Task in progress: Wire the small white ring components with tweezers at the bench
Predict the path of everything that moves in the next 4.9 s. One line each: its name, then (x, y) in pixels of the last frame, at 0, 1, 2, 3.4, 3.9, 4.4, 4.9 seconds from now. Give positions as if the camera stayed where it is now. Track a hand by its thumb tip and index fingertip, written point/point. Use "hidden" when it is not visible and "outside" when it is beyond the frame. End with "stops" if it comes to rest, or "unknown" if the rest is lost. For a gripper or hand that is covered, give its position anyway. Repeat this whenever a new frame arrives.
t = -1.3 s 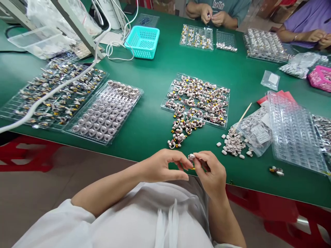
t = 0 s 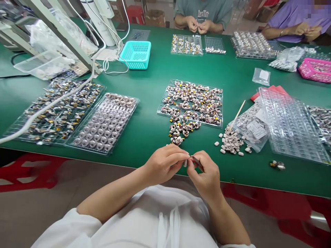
metal tweezers: (197, 163) (198, 159) (195, 161) (191, 159) (195, 160) (196, 160) (193, 163)
left hand: (183, 161)/(192, 160) (183, 159)/(186, 159) (185, 157)/(184, 154) (181, 166)/(185, 161) (179, 164)/(184, 161) (184, 158)/(183, 155) (185, 161)/(184, 157)

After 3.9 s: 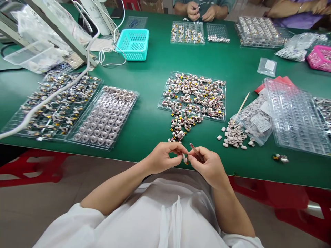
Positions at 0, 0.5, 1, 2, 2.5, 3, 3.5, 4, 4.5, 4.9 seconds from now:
small white ring component with wires: (185, 158) (184, 154) (184, 154) (184, 152) (185, 150) (183, 154) (183, 157) (192, 149) (189, 149) (187, 150)
metal tweezers: (198, 154) (199, 154) (196, 157) (199, 154) (199, 153) (195, 161) (194, 159) (200, 147) (195, 147) (196, 147)
left hand: (182, 158)/(187, 155) (187, 152)/(186, 149) (188, 155)/(187, 152) (190, 153)/(188, 150) (189, 151)/(188, 148) (189, 155)/(188, 154) (187, 161)/(189, 158) (190, 158)/(189, 148) (187, 154)/(188, 154) (185, 154)/(187, 153)
right hand: (189, 157)/(189, 159) (190, 153)/(188, 157) (189, 156)/(188, 157) (189, 154)/(187, 152) (189, 152)/(188, 150) (189, 160)/(184, 155) (189, 160)/(185, 161) (191, 151)/(192, 152) (190, 150)/(190, 152) (188, 151)/(190, 154)

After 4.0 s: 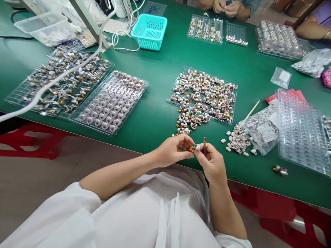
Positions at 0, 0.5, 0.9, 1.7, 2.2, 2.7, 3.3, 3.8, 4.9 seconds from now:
small white ring component with wires: (197, 147) (194, 148) (191, 148) (193, 148) (194, 149) (192, 150) (193, 153) (191, 155) (192, 150)
metal tweezers: (205, 147) (199, 146) (200, 146) (206, 151) (203, 159) (199, 163) (196, 169) (193, 173) (223, 168)
left hand: (194, 156)/(194, 146) (191, 152)/(192, 152) (189, 151)/(190, 151) (193, 153)/(192, 151) (193, 156)/(192, 151) (194, 157)/(192, 151) (193, 156)/(195, 150) (194, 157)/(195, 154) (191, 149)/(194, 145)
right hand: (196, 149)/(196, 151) (195, 148)/(193, 151) (192, 150)/(193, 152) (198, 152)/(194, 153) (197, 157)/(194, 155) (195, 159)/(192, 156) (198, 162)/(192, 155) (196, 164)/(189, 159) (214, 166)/(215, 160)

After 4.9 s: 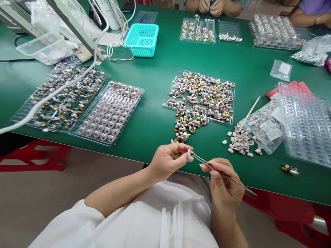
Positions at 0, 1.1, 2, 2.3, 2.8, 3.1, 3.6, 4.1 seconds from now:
metal tweezers: (223, 174) (220, 170) (222, 169) (214, 160) (221, 172) (218, 180) (221, 181) (217, 182)
left hand: (190, 156)/(192, 151) (190, 155)/(193, 152) (189, 158)/(195, 153) (191, 157)/(196, 153) (192, 155)/(195, 152) (196, 155)/(196, 151) (199, 155)/(198, 151) (198, 153)/(198, 150)
right hand: (215, 172)/(215, 166) (212, 168)/(211, 163) (213, 166)/(213, 162) (213, 158)/(210, 156) (211, 169)/(212, 164) (208, 174)/(211, 172) stops

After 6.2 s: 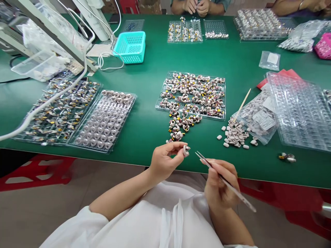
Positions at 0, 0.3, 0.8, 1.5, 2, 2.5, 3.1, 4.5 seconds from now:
metal tweezers: (226, 182) (228, 166) (201, 157) (199, 154) (202, 152) (205, 158) (206, 156) (202, 161)
left hand: (185, 150)/(187, 146) (188, 153)/(187, 154) (189, 152)/(187, 153) (188, 150)/(188, 150) (187, 152)/(190, 146) (188, 156)/(190, 150) (188, 154)/(192, 149) (183, 154)/(188, 152)
right hand: (210, 170)/(212, 164) (217, 160)/(207, 157) (188, 160)/(188, 151) (188, 156)/(185, 154) (189, 157)/(190, 159) (191, 159)/(191, 159) (192, 157)/(192, 157) (189, 161)/(188, 158)

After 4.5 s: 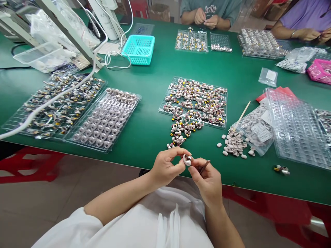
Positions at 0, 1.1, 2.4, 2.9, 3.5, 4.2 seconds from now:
small white ring component with wires: (187, 161) (189, 159) (190, 162) (191, 162) (192, 165) (190, 166)
left hand: (185, 160)/(190, 158) (187, 158)/(192, 153) (188, 160)/(193, 157) (189, 162)/(193, 159) stops
right hand: (190, 167)/(189, 164) (191, 162)/(191, 161) (193, 163)/(193, 162) (193, 163)/(192, 163) (194, 164)/(196, 164) (194, 164)/(192, 164)

